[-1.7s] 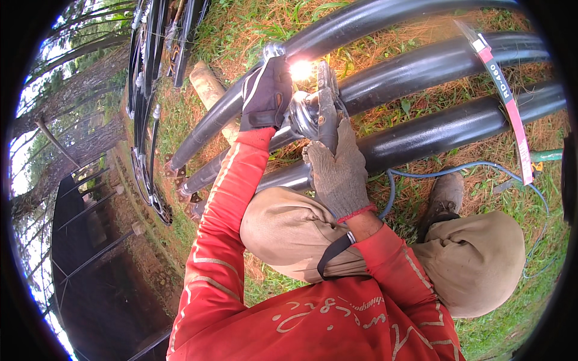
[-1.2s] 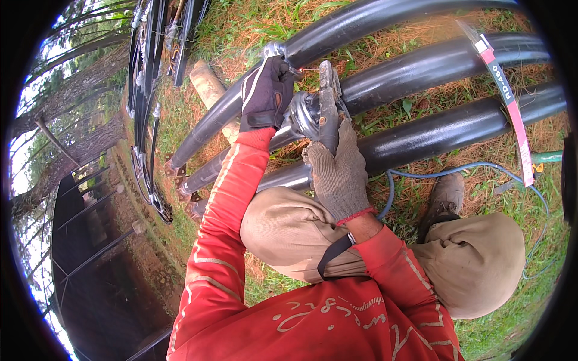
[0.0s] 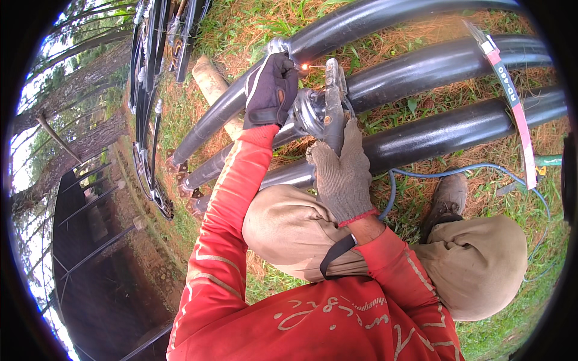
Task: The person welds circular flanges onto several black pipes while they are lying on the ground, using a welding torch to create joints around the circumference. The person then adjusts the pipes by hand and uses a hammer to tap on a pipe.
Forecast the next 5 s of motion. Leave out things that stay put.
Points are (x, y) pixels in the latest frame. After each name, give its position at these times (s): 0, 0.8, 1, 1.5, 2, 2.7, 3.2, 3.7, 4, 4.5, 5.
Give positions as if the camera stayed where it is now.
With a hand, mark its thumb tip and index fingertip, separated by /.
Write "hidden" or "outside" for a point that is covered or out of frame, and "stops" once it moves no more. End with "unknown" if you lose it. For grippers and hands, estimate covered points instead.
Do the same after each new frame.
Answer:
left hand: (293, 70)/(288, 64) (299, 68)/(294, 62) (299, 71)/(295, 60) (301, 67)/(296, 63) (299, 68)/(294, 62) (290, 65)/(288, 62) (281, 66)/(280, 60) (284, 63)/(279, 60) (278, 69)/(279, 63) (281, 64)/(277, 58) (277, 64)/(273, 60)
right hand: (316, 147)/(348, 121) (316, 145)/(348, 122) (314, 146)/(346, 114) (314, 146)/(350, 118) (312, 147)/(348, 120) (316, 145)/(351, 117) (315, 144)/(349, 115) (314, 142)/(346, 113) (313, 141)/(347, 111) (311, 139)/(345, 109) (312, 140)/(348, 113)

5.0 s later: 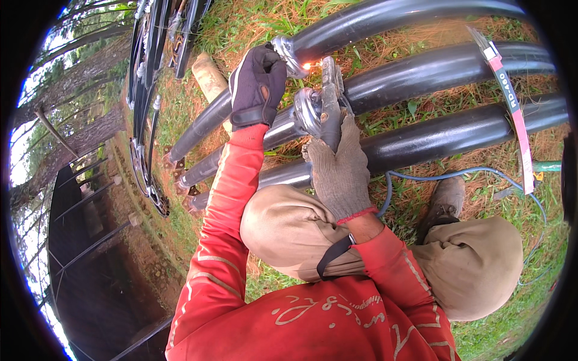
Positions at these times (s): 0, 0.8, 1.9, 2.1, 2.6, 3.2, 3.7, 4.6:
left hand: (279, 63)/(275, 59) (281, 62)/(276, 60) (295, 66)/(290, 58) (296, 66)/(291, 59) (301, 65)/(297, 61) (295, 62)/(291, 57) stops

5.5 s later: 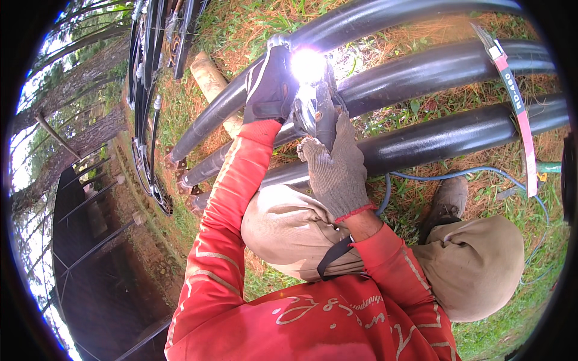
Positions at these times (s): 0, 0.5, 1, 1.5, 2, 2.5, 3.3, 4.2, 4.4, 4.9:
welding electrode holder: (326, 104) (322, 101) (321, 97) (317, 97) stops
left hand: (291, 64)/(284, 56) (265, 62)/(253, 61) (284, 67)/(276, 60) (274, 62)/(263, 59) (260, 61)/(249, 59) (279, 63)/(269, 56) (285, 68)/(275, 59) stops

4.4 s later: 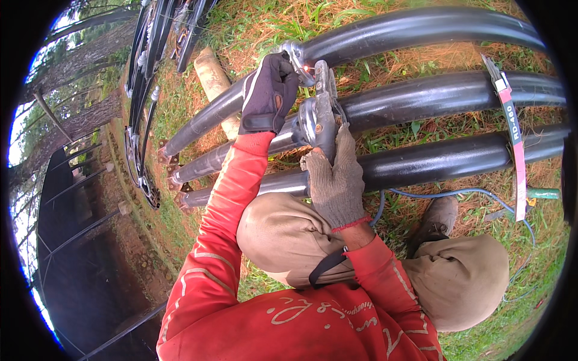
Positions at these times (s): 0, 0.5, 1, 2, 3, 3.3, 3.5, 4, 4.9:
welding electrode holder: (325, 109) (323, 109) (328, 107) (326, 110) (335, 96) (339, 82) (341, 68) (337, 34) (334, 51)
left hand: (295, 74)/(285, 68) (295, 72)/(284, 67) (291, 71)/(280, 67) (286, 67)/(274, 64) (258, 55)/(246, 50) (260, 47)/(248, 44) (232, 65)/(227, 66) (228, 75)/(222, 77) (219, 82)/(208, 76)
right hand: (316, 149)/(344, 122) (311, 153)/(345, 121) (319, 146)/(345, 120) (315, 150)/(341, 123) (331, 148)/(350, 117) (343, 131)/(358, 107) (351, 125)/(366, 94) (356, 65)/(362, 45) (355, 85)/(361, 61)

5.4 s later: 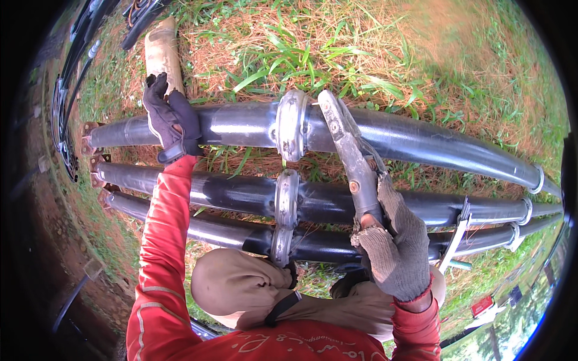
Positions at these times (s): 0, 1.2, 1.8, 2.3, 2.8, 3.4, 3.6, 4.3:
welding electrode holder: (350, 155) (349, 154) (350, 156) (350, 151) (347, 152) (358, 143) (353, 148) (345, 152)
right hand: (357, 231)/(376, 186) (357, 226)/(375, 182) (360, 217)/(372, 169) (358, 220)/(372, 174) (355, 222)/(372, 178) (365, 214)/(375, 170) (364, 217)/(376, 173) (355, 219)/(369, 176)

